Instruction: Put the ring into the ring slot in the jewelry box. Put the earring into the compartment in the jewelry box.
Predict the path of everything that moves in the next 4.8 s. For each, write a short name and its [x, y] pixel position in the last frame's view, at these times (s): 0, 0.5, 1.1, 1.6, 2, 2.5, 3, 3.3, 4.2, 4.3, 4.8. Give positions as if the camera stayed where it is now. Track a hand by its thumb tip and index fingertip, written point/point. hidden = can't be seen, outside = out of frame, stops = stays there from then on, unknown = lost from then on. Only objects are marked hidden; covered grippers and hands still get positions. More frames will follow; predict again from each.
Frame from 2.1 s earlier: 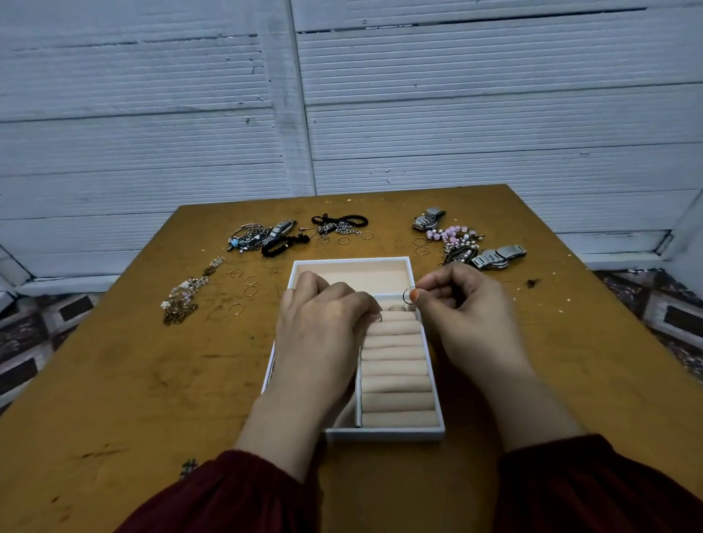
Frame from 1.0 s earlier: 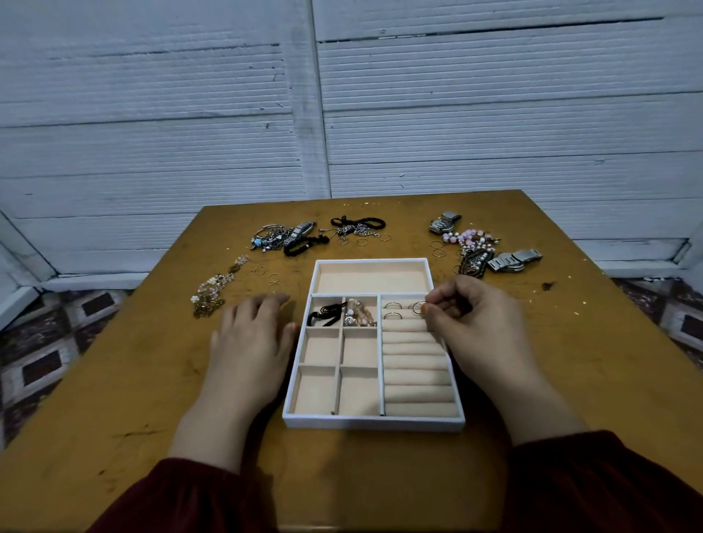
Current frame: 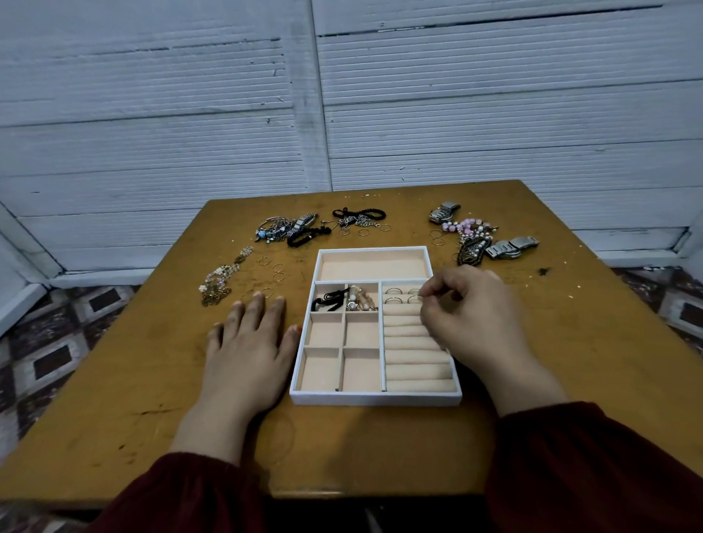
left hand: [293, 319]/[280, 287] [293, 319]/[280, 287] [293, 319]/[279, 286] [292, 319]/[279, 287] [277, 305]/[275, 291] [192, 266]/[199, 255] [174, 261]/[183, 253] [175, 258]/[184, 252] [190, 257]/[198, 254] [196, 257]/[205, 254] [224, 245]/[217, 258]
right hand: [428, 296]/[420, 297] [428, 294]/[418, 284] [427, 300]/[412, 296] [425, 285]/[412, 283] [337, 271]/[321, 267] [251, 249]/[238, 250] [241, 244]/[233, 247] [231, 255]/[224, 256] [241, 251]/[232, 245] [239, 247]/[230, 246] [242, 241]/[234, 240]

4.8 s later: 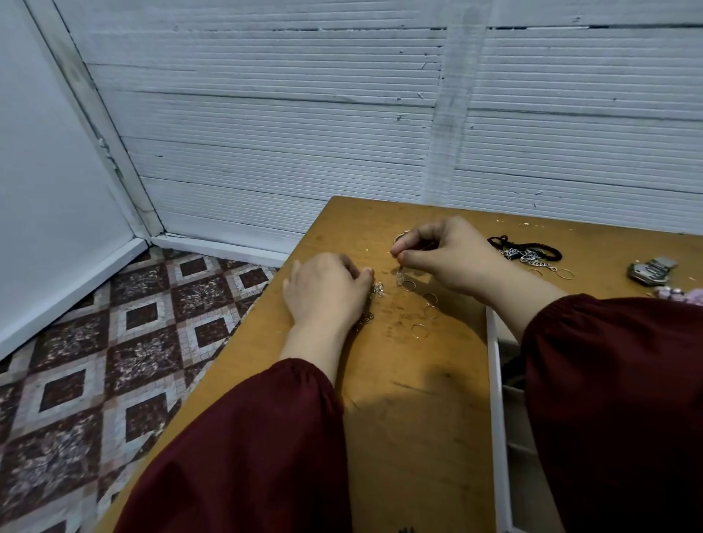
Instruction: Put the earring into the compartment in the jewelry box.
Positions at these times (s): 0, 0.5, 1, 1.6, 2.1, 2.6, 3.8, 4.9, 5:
ornate dangling earring: [400, 277] [407, 281] [410, 281] [429, 277] [527, 298] [629, 386] [639, 414] [611, 415] [603, 417]
ornate dangling earring: [378, 289] [379, 289] [376, 282] [389, 275] [458, 306] [554, 398] [533, 430] [525, 428] [525, 428]
left hand: [371, 258]/[356, 269] [367, 266]/[359, 269] [372, 246]/[373, 256] [405, 237]/[391, 227] [469, 269]/[463, 260] [584, 355]/[573, 345] [557, 403]/[545, 390] [442, 380]/[433, 346] [447, 393]/[428, 346]
right hand: [397, 258]/[392, 256] [402, 257]/[395, 254] [407, 258]/[400, 253] [428, 250]/[429, 243] [527, 268]/[537, 260] [635, 343]/[660, 319] [634, 367]/[668, 353] [606, 375]/[627, 362] [601, 374]/[621, 362]

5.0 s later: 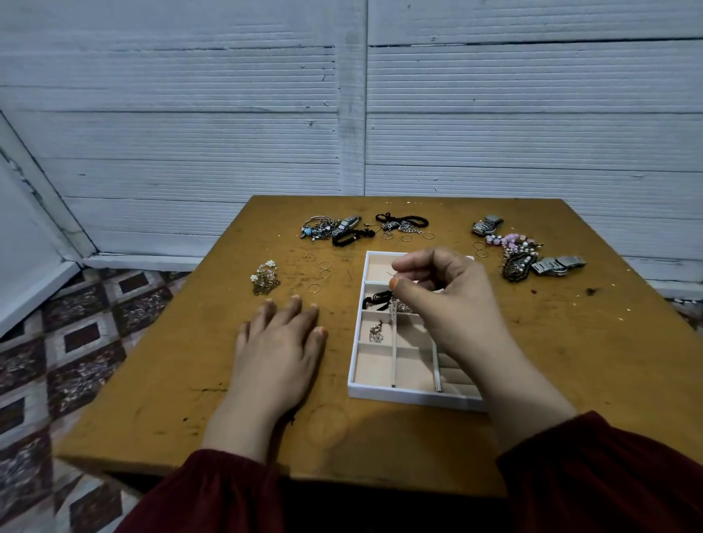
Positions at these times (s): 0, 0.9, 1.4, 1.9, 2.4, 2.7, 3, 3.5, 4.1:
ornate dangling earring: [393, 304] [381, 332] stops
left hand: [322, 320]/[315, 294] [332, 327]/[314, 292] [332, 327]/[314, 292] [332, 327]/[314, 292] [332, 327]/[314, 292] [331, 321]/[314, 294] [319, 299]/[310, 288] [305, 266]/[303, 264] [319, 270]/[310, 271]
right hand: [391, 280]/[393, 267] [382, 317]/[376, 314] [378, 313]/[372, 314] [375, 309]/[367, 308] [375, 294]/[366, 293] [364, 287]/[359, 287] [337, 271]/[331, 264] [330, 252]/[323, 247] [322, 260]/[334, 254]

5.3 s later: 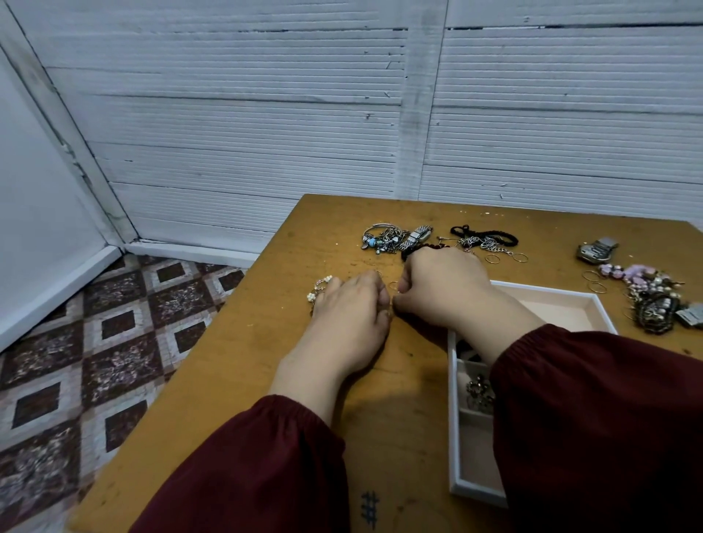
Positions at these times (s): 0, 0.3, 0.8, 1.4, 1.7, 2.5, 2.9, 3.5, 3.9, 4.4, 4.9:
thin metal ring: [390, 311] [387, 312] [405, 302] [562, 334] [605, 367] [590, 384] [594, 387] [590, 389] [593, 389] [597, 390] [587, 389]
thin metal ring: [395, 290] [392, 293] [426, 286] [603, 329] [619, 355] [613, 369] [612, 371] [615, 371] [615, 371] [614, 373] [613, 378]
left hand: [388, 301]/[386, 296] [380, 300]/[383, 295] [399, 295]/[400, 294] [549, 317]/[553, 323] [590, 349]/[601, 352] [578, 377]/[586, 372] [576, 375]/[589, 376] [578, 382]/[584, 382] [584, 377]/[590, 377] [601, 371]/[589, 366] [573, 356]/[566, 348]
right hand: [390, 291]/[403, 275] [397, 282]/[397, 281] [430, 275]/[430, 274] [620, 325]/[627, 324] [641, 356]/[653, 351] [636, 367]/[650, 365] [636, 371]/[647, 368] [636, 371]/[651, 369] [637, 372]/[648, 368] [639, 375]/[650, 371] [635, 379]/[646, 378]

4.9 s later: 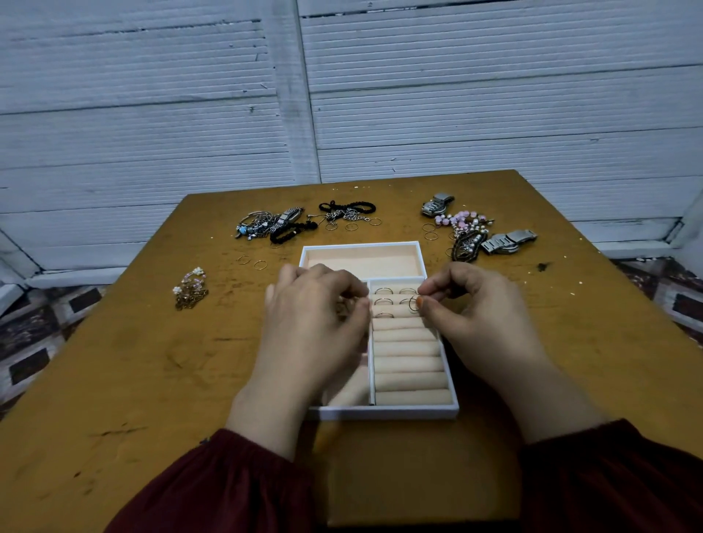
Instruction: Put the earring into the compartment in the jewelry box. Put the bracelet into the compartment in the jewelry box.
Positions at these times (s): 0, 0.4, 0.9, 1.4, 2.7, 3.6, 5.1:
left hand: [366, 291]/[366, 287] [254, 315]/[258, 292] [272, 325]/[267, 288] [272, 324]/[268, 289] [274, 322]/[268, 287] [219, 283]/[225, 267] [149, 272]/[158, 263]
right hand: [420, 300]/[421, 297] [415, 301]/[414, 300] [416, 307]/[411, 305] [420, 308]/[410, 307] [417, 307]/[409, 308] [222, 272]/[221, 264] [189, 262]/[187, 264]

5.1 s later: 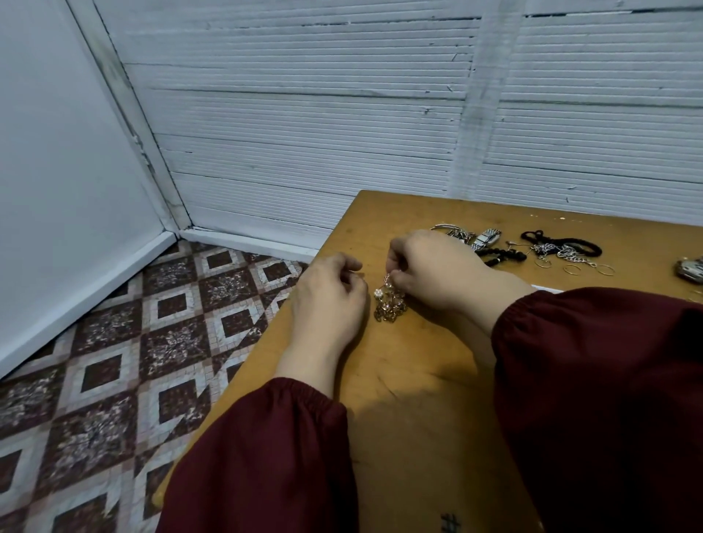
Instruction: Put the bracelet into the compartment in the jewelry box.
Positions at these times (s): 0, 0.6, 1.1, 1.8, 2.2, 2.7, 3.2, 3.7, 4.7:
tangled gold chain bracelet with white flowers: [389, 301] [394, 281] [395, 263] [413, 275] [421, 253] [432, 288] [426, 300] [422, 296] [414, 295]
left hand: [354, 271]/[361, 263] [381, 279]/[387, 275] [409, 265]/[402, 258] [400, 258]/[393, 257] [427, 276]/[418, 262] [425, 265]/[423, 261] [415, 266]/[415, 266] [411, 265]/[412, 266] [423, 276]/[419, 276]
right hand: [393, 270]/[391, 271] [411, 238]/[411, 240] [410, 223]/[411, 224] [443, 221]/[444, 222] [449, 214]/[449, 214] [454, 244]/[454, 241] [450, 261]/[447, 257] [440, 262]/[437, 256] [443, 257]/[440, 253]

